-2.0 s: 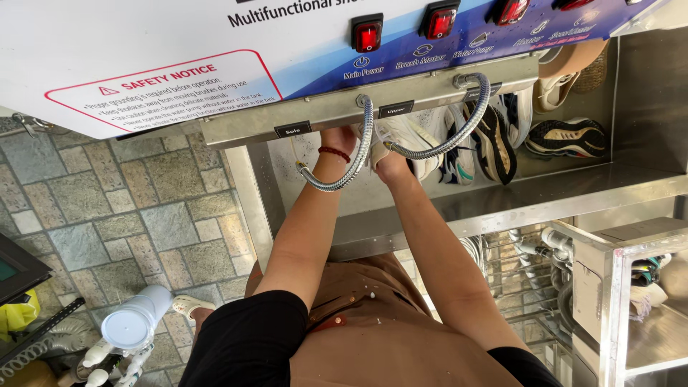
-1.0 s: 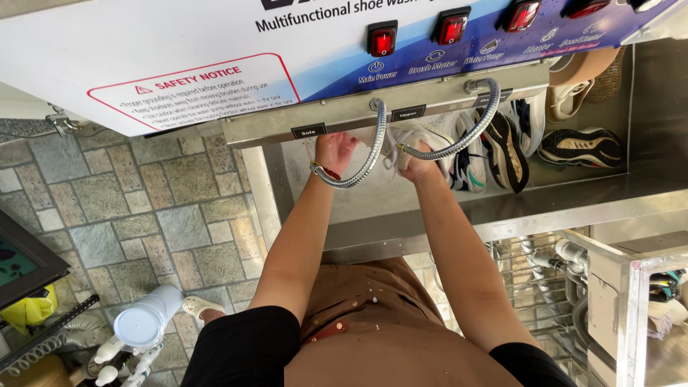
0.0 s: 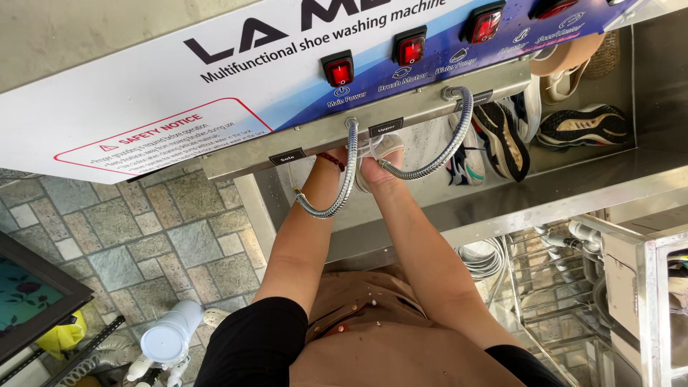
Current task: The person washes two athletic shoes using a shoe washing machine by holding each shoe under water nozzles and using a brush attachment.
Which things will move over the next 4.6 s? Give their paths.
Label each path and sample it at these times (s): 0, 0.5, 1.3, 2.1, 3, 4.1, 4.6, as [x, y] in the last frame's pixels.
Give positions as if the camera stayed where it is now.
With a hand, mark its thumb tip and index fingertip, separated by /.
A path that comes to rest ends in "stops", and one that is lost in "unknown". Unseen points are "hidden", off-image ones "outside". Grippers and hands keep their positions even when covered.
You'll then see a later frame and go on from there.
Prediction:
white sneaker with pale laces: [378, 151] [368, 157] [363, 159] [363, 155] [371, 156] [367, 151] [374, 170]
left hand: [348, 118]/[347, 107] [339, 107]/[343, 106] [333, 118]/[333, 110] [339, 142]/[343, 135] [348, 140]/[348, 145] [348, 135]/[351, 135] [353, 175]/[352, 147]
right hand: [387, 126]/[374, 118] [390, 133]/[381, 127] [379, 146]/[365, 133] [402, 138]/[382, 119] [412, 128]/[394, 106] [406, 119]/[399, 97] [418, 151]/[399, 128]

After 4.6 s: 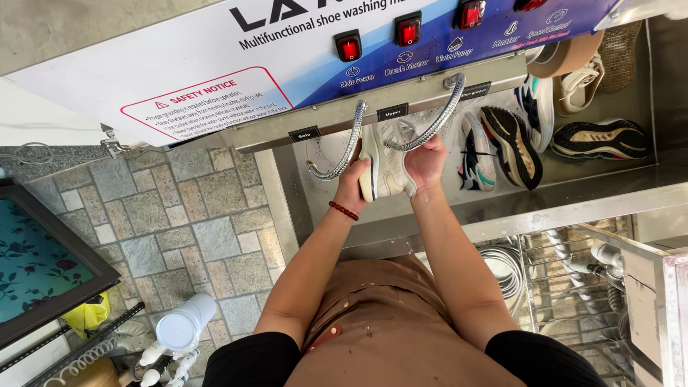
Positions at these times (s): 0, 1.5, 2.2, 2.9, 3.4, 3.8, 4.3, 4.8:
white sneaker with pale laces: [385, 159] [375, 154] [370, 155] [356, 214] [359, 187] [375, 160] [383, 146] [384, 144]
left hand: [365, 163]/[366, 141] [354, 154]/[356, 134] [356, 174]/[357, 142] [341, 181]/[367, 192] [343, 191]/[347, 161] [363, 142]/[370, 132] [375, 130]/[371, 117] [375, 135]/[365, 115]
right hand: [425, 140]/[409, 120] [420, 117]/[399, 108] [404, 115]/[378, 110] [382, 204]/[373, 190] [374, 171]/[373, 176] [397, 127]/[393, 124] [414, 89]/[402, 85] [415, 79]/[395, 78]

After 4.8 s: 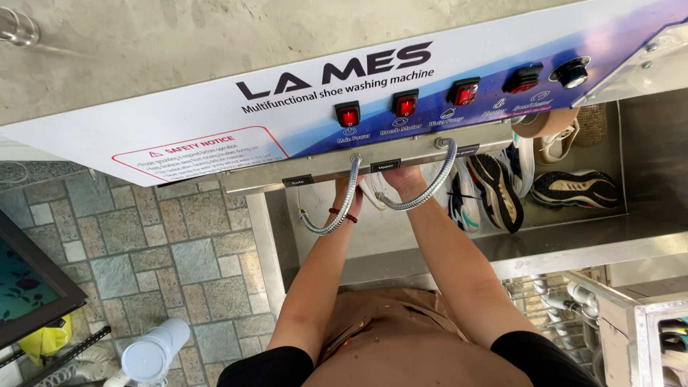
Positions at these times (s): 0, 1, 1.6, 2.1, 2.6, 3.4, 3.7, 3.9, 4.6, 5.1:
white sneaker with pale laces: [372, 188] [364, 197] [360, 208] [360, 209] [362, 203] [367, 210] [369, 206] [367, 197] [360, 180] [371, 191]
left hand: [363, 177]/[354, 155] [357, 200]/[348, 168] [353, 222]/[342, 178] [357, 223]/[343, 175] [352, 167]/[357, 161] [360, 186]/[349, 164] [368, 202]/[347, 163] [369, 202]/[348, 163] [365, 184]/[331, 157] [366, 172]/[346, 157]
right hand: [405, 130]/[385, 127] [390, 170]/[387, 155] [385, 182]/[387, 170] [374, 175]/[369, 172] [368, 171]/[365, 169] [374, 184]/[370, 182] [378, 199]/[376, 196] [374, 189]/[378, 187] [376, 164]/[380, 164] [376, 136]/[366, 140]

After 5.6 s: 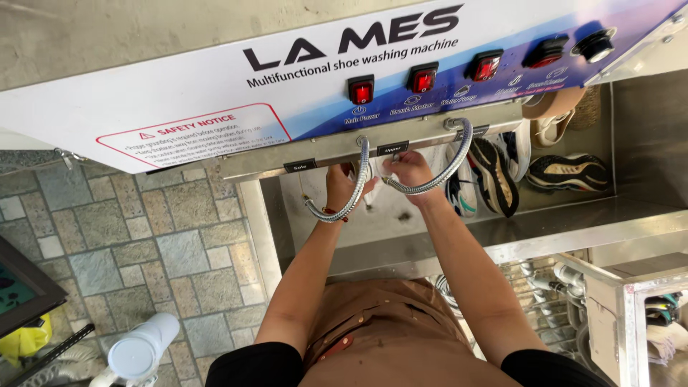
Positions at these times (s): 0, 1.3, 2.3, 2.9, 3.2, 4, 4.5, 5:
white sneaker with pale laces: [372, 176] [370, 176] [367, 167] [366, 169] [359, 177] [343, 221] [345, 226] [364, 217]
left hand: [376, 179]/[352, 153] [367, 189]/[338, 161] [375, 167]/[365, 147] [350, 167]/[348, 150] [353, 182]/[343, 160] [335, 208]/[360, 212] [329, 212]/[356, 211] [357, 222]/[351, 206]
right hand: [387, 164]/[382, 157] [384, 186]/[382, 174] [380, 155]/[376, 149] [379, 165]/[376, 156] [383, 181]/[379, 169] [340, 279]/[339, 263] [366, 260]/[362, 261] [393, 223]/[384, 220]

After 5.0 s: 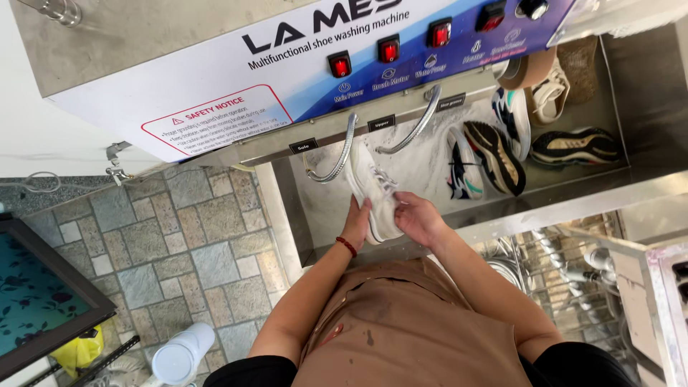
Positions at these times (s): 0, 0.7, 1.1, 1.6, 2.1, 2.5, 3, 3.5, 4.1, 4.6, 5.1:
white sneaker with pale laces: [374, 192] [380, 193] [366, 162] [358, 161] [369, 174] [359, 184] [321, 220] [311, 231] [329, 227] [361, 202] [387, 139]
left hand: [368, 199]/[363, 187] [344, 187]/[365, 183] [342, 167]/[347, 162] [336, 163]/[347, 152] [342, 182]/[363, 167] [327, 196]/[349, 177] [294, 239]/[306, 203] [271, 232]/[300, 217] [298, 206]/[322, 204] [323, 168]/[353, 182] [368, 140]/[387, 138]
right hand: [400, 193]/[392, 192] [404, 191]/[393, 160] [387, 134]/[380, 134] [381, 134]/[381, 130] [390, 179]/[390, 167] [378, 208]/[376, 200] [330, 234]/[332, 224] [369, 213]/[364, 218] [360, 244]/[349, 224] [416, 193]/[368, 188] [421, 124]/[381, 110]

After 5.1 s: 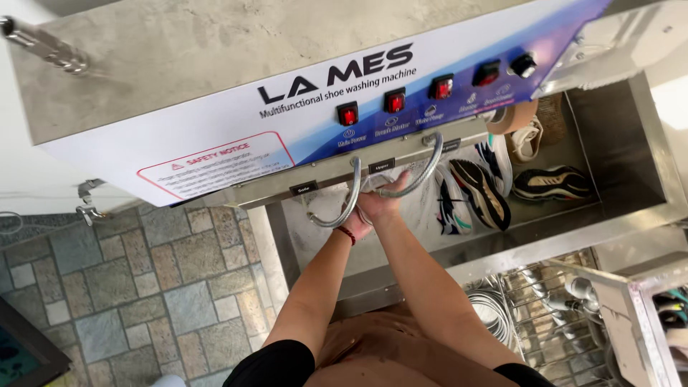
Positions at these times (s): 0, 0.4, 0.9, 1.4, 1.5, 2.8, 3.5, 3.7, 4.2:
left hand: [356, 187]/[374, 185] [351, 183]/[364, 184] [358, 185]/[371, 185] [358, 190]/[364, 186] [349, 202]/[351, 198] [335, 198]/[339, 198] [331, 179]/[342, 173] [331, 177]/[341, 170] [335, 178]/[346, 175]
right hand: [407, 172]/[368, 159] [396, 164]/[374, 155] [392, 164]/[375, 155] [395, 160]/[375, 152] [396, 160]/[374, 152] [403, 158]/[368, 156] [393, 166]/[373, 158] [392, 167]/[371, 161] [387, 164]/[371, 156]

